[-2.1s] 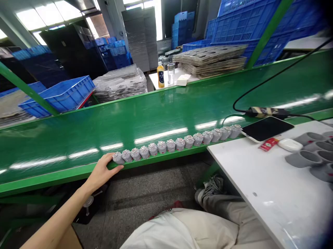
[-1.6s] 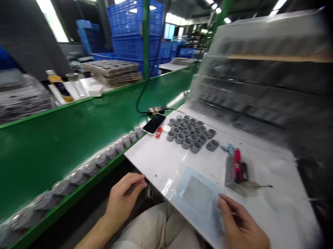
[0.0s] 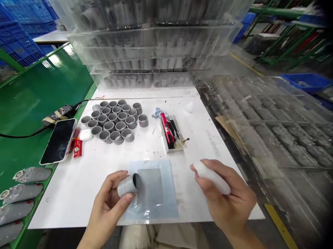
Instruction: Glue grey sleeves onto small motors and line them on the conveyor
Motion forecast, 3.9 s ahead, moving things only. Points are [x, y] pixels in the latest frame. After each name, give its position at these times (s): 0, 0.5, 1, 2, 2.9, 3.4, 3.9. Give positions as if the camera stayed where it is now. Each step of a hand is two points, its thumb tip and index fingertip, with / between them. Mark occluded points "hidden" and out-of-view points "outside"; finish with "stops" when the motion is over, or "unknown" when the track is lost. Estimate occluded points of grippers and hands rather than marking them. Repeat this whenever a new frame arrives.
grey sleeve with red mark: [129, 185] [132, 187] [132, 185] [132, 185] [138, 195] stops
white glue bottle: [211, 177] [183, 181] [176, 178] [182, 180] [190, 207] [190, 208] [194, 207]
left hand: [132, 188]/[128, 175] [134, 193]/[130, 179] [135, 190]/[132, 176] [135, 191]/[132, 178] [137, 203]/[140, 188] [138, 203]/[141, 189] [137, 203]/[140, 185]
right hand: [197, 177]/[205, 161] [178, 184]/[165, 178] [168, 176]/[159, 176] [176, 179]/[163, 176] [190, 205]/[177, 194] [190, 205]/[176, 194] [196, 201]/[178, 196]

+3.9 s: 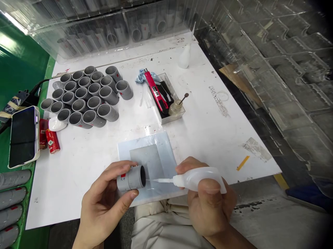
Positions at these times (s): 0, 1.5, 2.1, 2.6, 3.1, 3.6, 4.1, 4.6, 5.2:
white glue bottle: [201, 180] [199, 170] [205, 170] [201, 167] [200, 168] [199, 172] [200, 174] [207, 169] [203, 168]
left hand: [133, 187]/[130, 169] [137, 191]/[134, 178] [136, 189]/[132, 174] [134, 192]/[134, 184] [134, 192]/[134, 185] [134, 192]/[134, 185] [135, 192]/[134, 183] [139, 193]/[131, 179] [136, 193]/[135, 190]
right hand: [204, 178]/[179, 174] [202, 167]/[180, 166] [219, 164]/[187, 167] [212, 160]/[182, 162] [204, 161]/[180, 163] [201, 166]/[180, 168] [202, 167]/[179, 173] [221, 162]/[188, 165] [212, 160]/[185, 162]

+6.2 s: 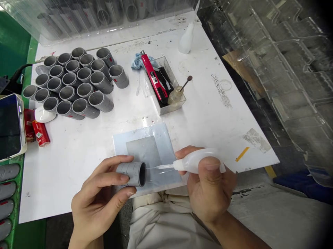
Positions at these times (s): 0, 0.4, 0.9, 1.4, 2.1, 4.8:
white glue bottle: [200, 161] [203, 162] [203, 158] [201, 160] [202, 162] [202, 85]
left hand: [130, 182]/[129, 182] [132, 183]/[126, 164] [138, 188]/[128, 170] [135, 184]/[126, 172] [135, 183]/[126, 175] unknown
right hand: [204, 156]/[183, 160] [214, 155]/[185, 161] [216, 152]/[183, 153] [209, 153]/[182, 157] [207, 153]/[182, 162] outside

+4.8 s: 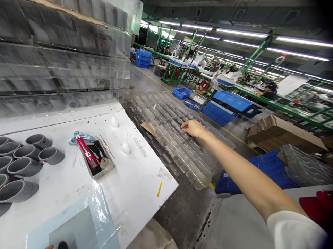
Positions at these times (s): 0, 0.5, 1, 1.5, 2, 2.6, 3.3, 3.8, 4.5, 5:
small motor with grey end cap: [183, 127] [149, 164] [135, 179] [86, 231] [72, 243] outside outside outside [72, 238] [70, 245]
right hand: [179, 128]/[181, 127] [153, 162]/[150, 158] [139, 179]/[137, 175] [93, 232]/[88, 224] [79, 248]/[73, 239] outside/[70, 244] outside/[68, 246] outside/[68, 248] outside/[75, 232] [104, 174]/[109, 162]

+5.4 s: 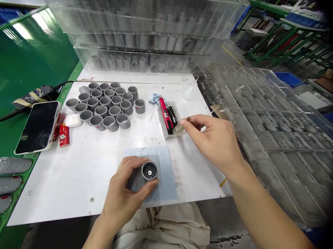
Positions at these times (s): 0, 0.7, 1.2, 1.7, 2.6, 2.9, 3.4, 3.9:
grey sleeve with red mark: [146, 173] [147, 172] [147, 172] [148, 176] [152, 182] [155, 184] [157, 182] [152, 179]
small motor with grey end cap: [150, 172] [150, 171] [150, 171] [151, 174] [154, 178] [158, 181] [157, 179] [155, 177]
thin metal applicator needle: [185, 120] [165, 162] [160, 160] [168, 164] [189, 172] [171, 171] [169, 170] [216, 126]
left hand: [152, 178]/[148, 163] [153, 176]/[148, 161] [153, 177]/[148, 161] [152, 179]/[149, 164] [155, 183]/[155, 168] [156, 186]/[160, 171] [156, 184]/[159, 166] [152, 183]/[154, 163]
right hand: [185, 120]/[185, 124] [166, 162]/[160, 160] [160, 160]/[156, 159] unknown

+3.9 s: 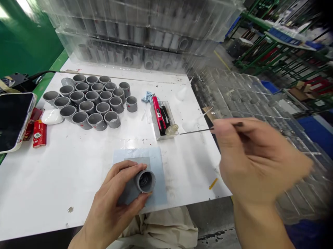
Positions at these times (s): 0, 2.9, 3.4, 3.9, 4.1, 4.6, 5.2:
white glue bottle: [188, 125] [188, 125] [188, 125] [188, 125] [188, 125] [217, 164] [203, 204]
thin metal applicator needle: [211, 129] hidden [183, 123] stops
grey sleeve with red mark: [97, 122] [97, 122] [97, 122] [97, 131] [115, 160] [133, 187] [140, 195]

